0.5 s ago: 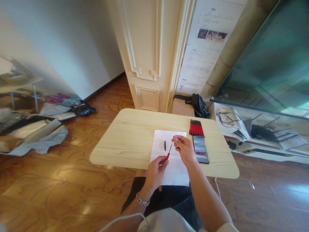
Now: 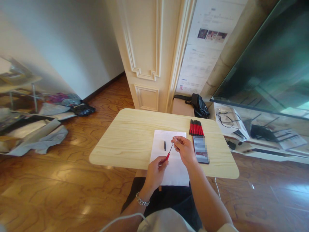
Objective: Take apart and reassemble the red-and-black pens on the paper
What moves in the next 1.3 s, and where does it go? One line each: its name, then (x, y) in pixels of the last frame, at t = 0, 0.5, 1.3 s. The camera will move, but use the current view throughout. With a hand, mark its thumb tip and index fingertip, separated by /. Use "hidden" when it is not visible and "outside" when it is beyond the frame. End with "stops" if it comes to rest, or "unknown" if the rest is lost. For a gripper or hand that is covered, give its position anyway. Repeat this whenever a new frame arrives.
right hand: (175, 140)/(174, 139) (174, 140)/(173, 140) (164, 142)/(166, 144)

